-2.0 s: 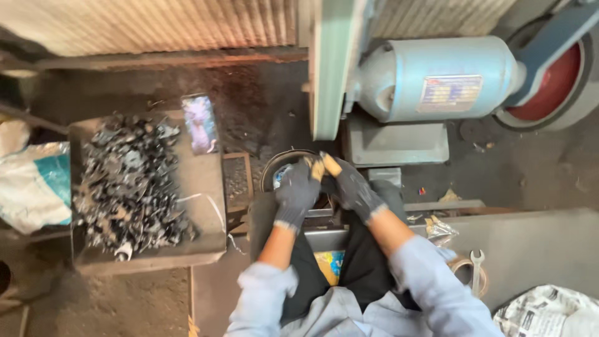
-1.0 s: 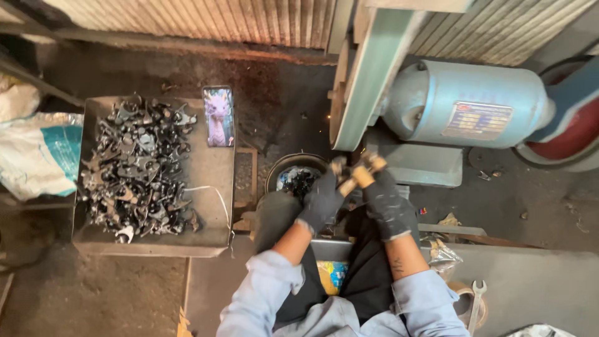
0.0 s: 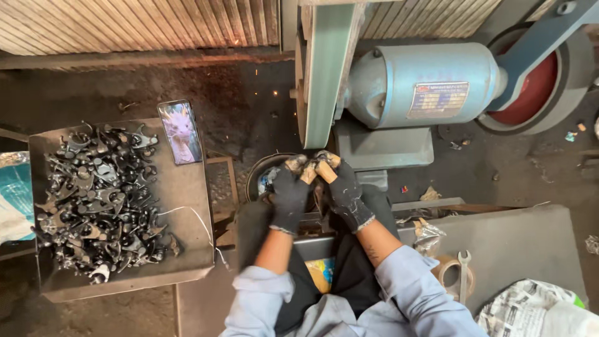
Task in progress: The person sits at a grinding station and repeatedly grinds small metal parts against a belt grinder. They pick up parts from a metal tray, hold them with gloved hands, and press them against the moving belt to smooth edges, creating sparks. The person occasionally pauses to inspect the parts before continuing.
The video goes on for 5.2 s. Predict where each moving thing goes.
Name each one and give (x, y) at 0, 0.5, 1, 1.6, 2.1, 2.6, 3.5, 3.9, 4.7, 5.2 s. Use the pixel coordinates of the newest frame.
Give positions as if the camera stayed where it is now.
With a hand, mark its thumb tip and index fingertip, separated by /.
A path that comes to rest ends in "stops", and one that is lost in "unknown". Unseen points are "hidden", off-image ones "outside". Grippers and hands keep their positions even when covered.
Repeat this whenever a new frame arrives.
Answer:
small forked metal part: (312, 160) (322, 155) (322, 174) (320, 176) (322, 176) (318, 171) (330, 152) hidden hidden hidden
white string: (202, 223) (202, 223) (202, 223) (202, 223) (202, 223) (202, 223) (202, 223) (202, 223) (161, 300) hidden
left hand: (312, 166)/(307, 156) (318, 154)/(317, 153) (326, 192)/(322, 164) (316, 196)/(318, 174) (326, 197)/(329, 182) (313, 177)/(320, 171) (343, 166)/(341, 157) (201, 203)/(175, 201) outside outside
right hand: (322, 161)/(315, 160) (326, 154)/(319, 156) (327, 187)/(319, 177) (312, 194)/(310, 170) (328, 194)/(322, 173) (311, 183)/(308, 168) (346, 148)/(338, 153) (329, 183)/(330, 171) (300, 227)/(300, 208) (300, 228)/(300, 211)

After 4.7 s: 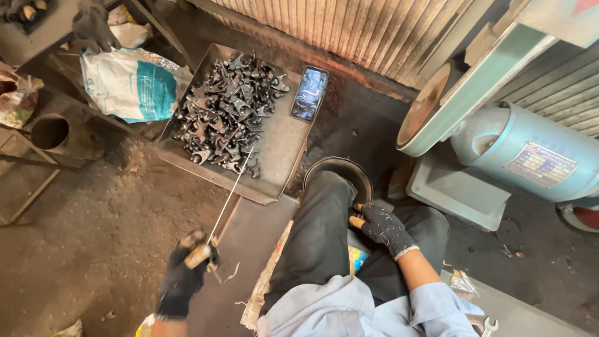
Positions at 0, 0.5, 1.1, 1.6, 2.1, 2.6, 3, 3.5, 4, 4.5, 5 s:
small forked metal part: (254, 168) (254, 168) (254, 168) (306, 178) (372, 189) (396, 165) (408, 169) (411, 180) (394, 167) (401, 171) (404, 169)
left hand: (204, 248)/(202, 235) (127, 317)/(118, 305) (163, 317)/(156, 300) (267, 165)/(268, 165) (381, 209)/(374, 188) (392, 169)/(380, 169) (401, 173)/(398, 171) (406, 193)/(405, 185) (390, 174)/(388, 174) (402, 179)/(401, 175) (397, 169)/(398, 170)
right hand: (352, 219)/(357, 207) (352, 219)/(357, 209) (350, 220)/(356, 208) (354, 220)/(359, 207) (386, 202)/(380, 196) (389, 173)/(391, 170) (411, 176)/(405, 177) (415, 182)/(417, 175) (396, 168)/(397, 173) (408, 173)/(401, 168) (406, 169)/(397, 170)

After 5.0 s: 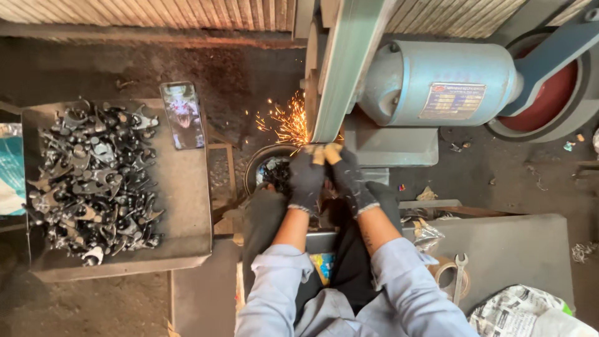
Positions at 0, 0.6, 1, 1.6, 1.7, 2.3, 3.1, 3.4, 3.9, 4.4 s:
small forked metal part: (323, 146) (330, 171) (320, 153) (331, 176) (322, 153) (314, 168) (327, 145) hidden hidden hidden
small forked metal part: hidden hidden hidden hidden hidden hidden hidden hidden (303, 191) (309, 154)
left hand: (318, 147)/(320, 145) (332, 187)/(340, 169) (321, 164)/(326, 156) (334, 194)/(336, 175) (320, 153)/(330, 153) (324, 186)/(313, 152) (343, 146)/(346, 152) (183, 199)/(172, 187) (300, 195)/(294, 189) (314, 159)/(318, 159)
right hand: (326, 145)/(319, 147) (328, 191)/(320, 171) (320, 161)/(319, 159) (333, 195)/(323, 170) (317, 170)/(315, 152) (324, 170)/(318, 160) (341, 129)/(335, 143) (324, 170)/(323, 159) (309, 194)/(302, 187) (318, 145)/(309, 151)

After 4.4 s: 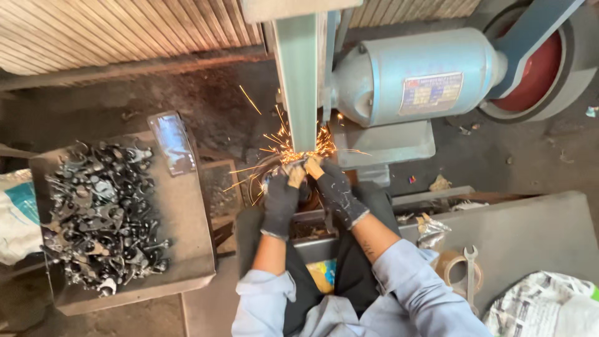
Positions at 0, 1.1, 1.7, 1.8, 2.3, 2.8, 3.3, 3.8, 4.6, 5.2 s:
small forked metal part: (301, 162) (300, 155) (307, 160) (308, 163) (319, 154) (318, 181) (312, 170) (319, 188) (306, 178) (322, 159)
left hand: (307, 166)/(312, 165) (304, 167)/(302, 164) (310, 168)/(305, 164) (308, 167)/(309, 163) (317, 154)/(311, 151) (326, 196)/(319, 171) (313, 186)/(317, 172) (323, 206)/(313, 179) (320, 198)/(316, 174) (323, 170)/(330, 171)
right hand: (307, 153)/(300, 160) (302, 159)/(298, 157) (313, 162)/(304, 161) (315, 164)/(310, 162) (324, 155)/(318, 159) (319, 196)/(313, 181) (309, 183)/(305, 163) (331, 203)/(315, 188) (309, 180)/(300, 176) (326, 166)/(316, 170)

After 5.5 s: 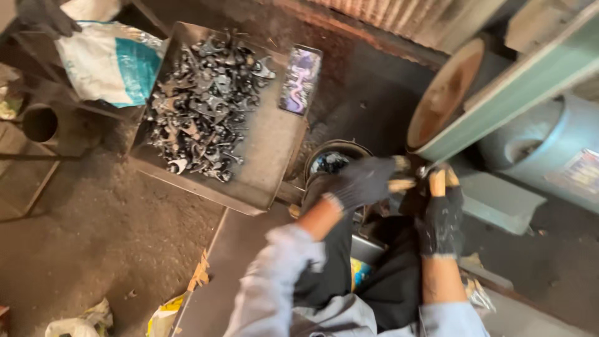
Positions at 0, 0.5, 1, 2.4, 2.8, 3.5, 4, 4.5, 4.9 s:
small forked metal part: hidden (314, 167) (401, 190) (408, 167) (414, 166) (401, 158) (411, 181) (409, 173) (412, 186)
left hand: (401, 183)/(396, 168) (312, 183)/(315, 165) (401, 197)/(393, 193) (404, 182)/(400, 173) (413, 172)/(408, 165) (399, 162)/(400, 161) (406, 194)/(403, 180) (406, 171)/(418, 170) (399, 209)/(411, 183)
right hand: (438, 172)/(434, 167) (346, 207)/(348, 193) (409, 201)/(395, 195) (411, 176)/(405, 170) (415, 168)/(409, 168) (409, 163)/(401, 163) (408, 193)/(404, 186) (401, 178)/(402, 162) (400, 204)/(407, 184)

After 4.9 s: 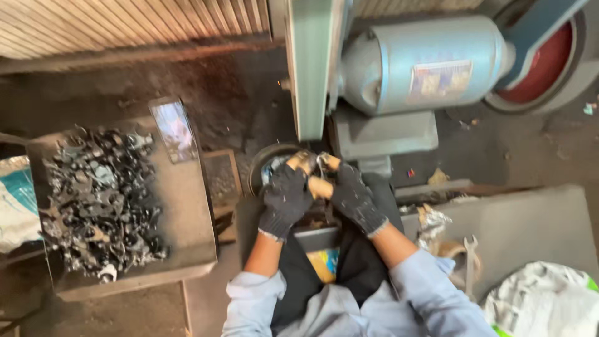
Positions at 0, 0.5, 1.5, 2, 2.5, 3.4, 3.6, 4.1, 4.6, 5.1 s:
small forked metal part: (317, 164) (315, 152) (308, 149) (329, 139) hidden hidden hidden hidden hidden hidden
small forked metal part: hidden hidden hidden hidden hidden hidden hidden (225, 177) (311, 164) (321, 142)
left hand: (321, 189)/(316, 161) (314, 161)/(324, 148) (317, 173)/(323, 165) (324, 154)/(318, 149) (170, 153)/(167, 146) (185, 148)/(184, 143) (178, 149)/(176, 145) (231, 197)/(225, 184) (310, 171)/(305, 170) (311, 147)/(311, 144)
right hand: (314, 186)/(312, 165) (314, 159)/(307, 153) (310, 149)/(305, 153) (332, 135)/(327, 135) (303, 217)/(312, 203) (297, 236)/(295, 216) (297, 236)/(296, 220) (285, 212)/(287, 204) (320, 167)/(309, 174) (320, 156)/(325, 147)

